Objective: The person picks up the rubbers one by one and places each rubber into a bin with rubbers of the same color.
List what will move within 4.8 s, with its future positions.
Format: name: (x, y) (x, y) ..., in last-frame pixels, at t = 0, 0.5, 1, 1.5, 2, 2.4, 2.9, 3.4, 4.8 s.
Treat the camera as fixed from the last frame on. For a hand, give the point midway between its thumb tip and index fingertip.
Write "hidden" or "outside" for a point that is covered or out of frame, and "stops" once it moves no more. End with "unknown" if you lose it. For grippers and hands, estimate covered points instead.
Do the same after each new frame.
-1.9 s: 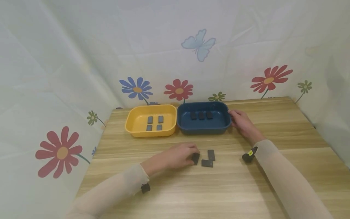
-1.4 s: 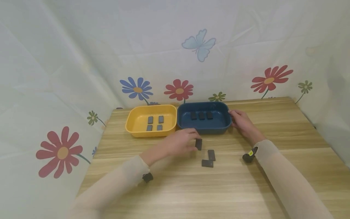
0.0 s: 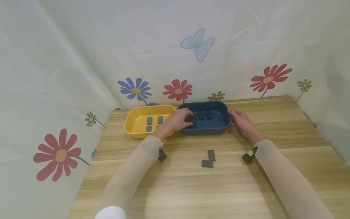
left hand: (190, 120) (191, 122) (191, 123) (191, 123) (191, 123) (191, 123) (191, 122) (196, 121) (208, 153)

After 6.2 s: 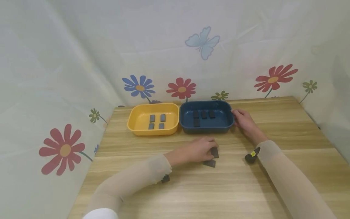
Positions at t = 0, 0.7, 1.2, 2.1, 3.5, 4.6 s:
black rectangular rubber: (214, 153) (217, 149) (213, 121) (206, 121) stops
left hand: (211, 151) (214, 147) (210, 122) (204, 119) (202, 119) (207, 146)

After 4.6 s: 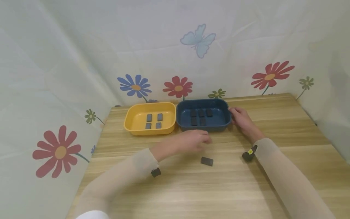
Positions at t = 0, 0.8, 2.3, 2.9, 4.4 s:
black rectangular rubber: (207, 161) (207, 161) (213, 158) (209, 117) (210, 120)
left hand: (204, 145) (203, 155) (209, 157) (206, 120) (206, 120)

